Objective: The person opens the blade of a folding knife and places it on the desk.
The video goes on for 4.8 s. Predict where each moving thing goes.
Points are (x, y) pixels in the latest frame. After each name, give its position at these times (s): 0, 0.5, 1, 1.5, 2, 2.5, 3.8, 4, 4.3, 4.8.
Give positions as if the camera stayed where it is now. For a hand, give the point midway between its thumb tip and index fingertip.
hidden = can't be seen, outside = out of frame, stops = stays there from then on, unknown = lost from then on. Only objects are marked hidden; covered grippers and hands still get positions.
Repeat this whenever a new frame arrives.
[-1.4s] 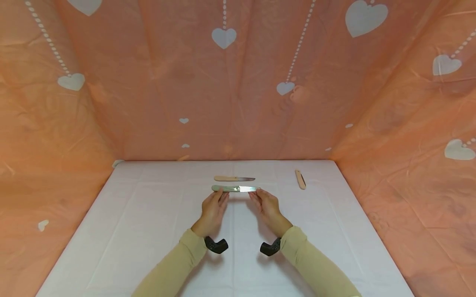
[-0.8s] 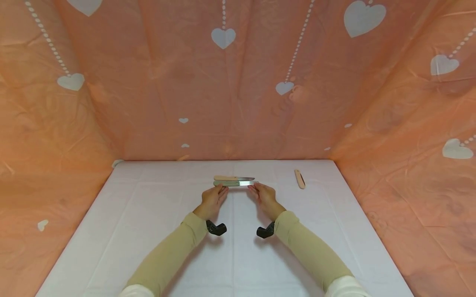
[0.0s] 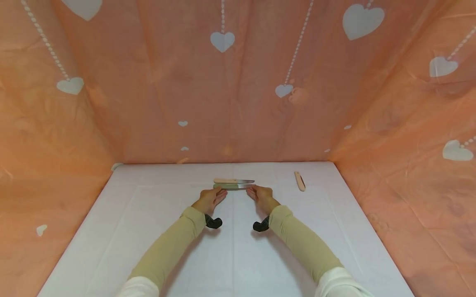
left hand: (219, 188) (220, 187) (219, 187) (218, 187) (218, 187) (219, 188) (279, 179) (283, 180) (289, 181) (292, 182)
right hand: (249, 186) (249, 185) (249, 185) (249, 185) (249, 185) (249, 185) (303, 171) (308, 175) (310, 177) (302, 183)

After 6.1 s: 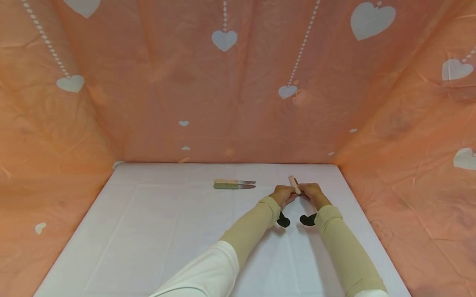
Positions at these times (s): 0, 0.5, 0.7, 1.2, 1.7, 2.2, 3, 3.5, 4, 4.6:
pink folding knife: (295, 185) (291, 180) (288, 180) (275, 182) (260, 186) (247, 195) (235, 204) stops
left hand: (293, 189) (291, 184) (287, 183) (271, 185) (255, 191) (242, 200) (232, 210) (231, 210) stops
right hand: (294, 186) (291, 183) (287, 182) (276, 186) (259, 193) (245, 202) (234, 212) (235, 212) (234, 212) (239, 212)

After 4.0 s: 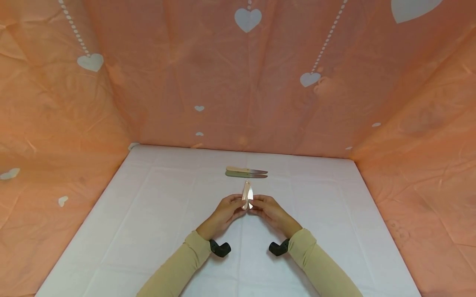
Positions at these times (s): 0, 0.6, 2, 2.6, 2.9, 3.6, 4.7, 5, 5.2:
pink folding knife: (247, 193) (247, 191) (246, 194) (245, 199) (246, 201) (247, 207) (247, 205) (249, 202) (249, 199)
left hand: (243, 199) (240, 199) (230, 198) (227, 202) (228, 204) (227, 207) (228, 204) (226, 201) (225, 197)
right hand: (246, 201) (251, 202) (259, 200) (261, 204) (262, 205) (263, 210) (264, 208) (267, 204) (267, 200)

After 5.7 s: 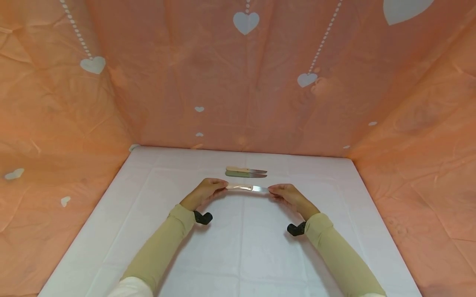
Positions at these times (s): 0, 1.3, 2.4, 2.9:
right hand: (266, 190) (265, 183) stops

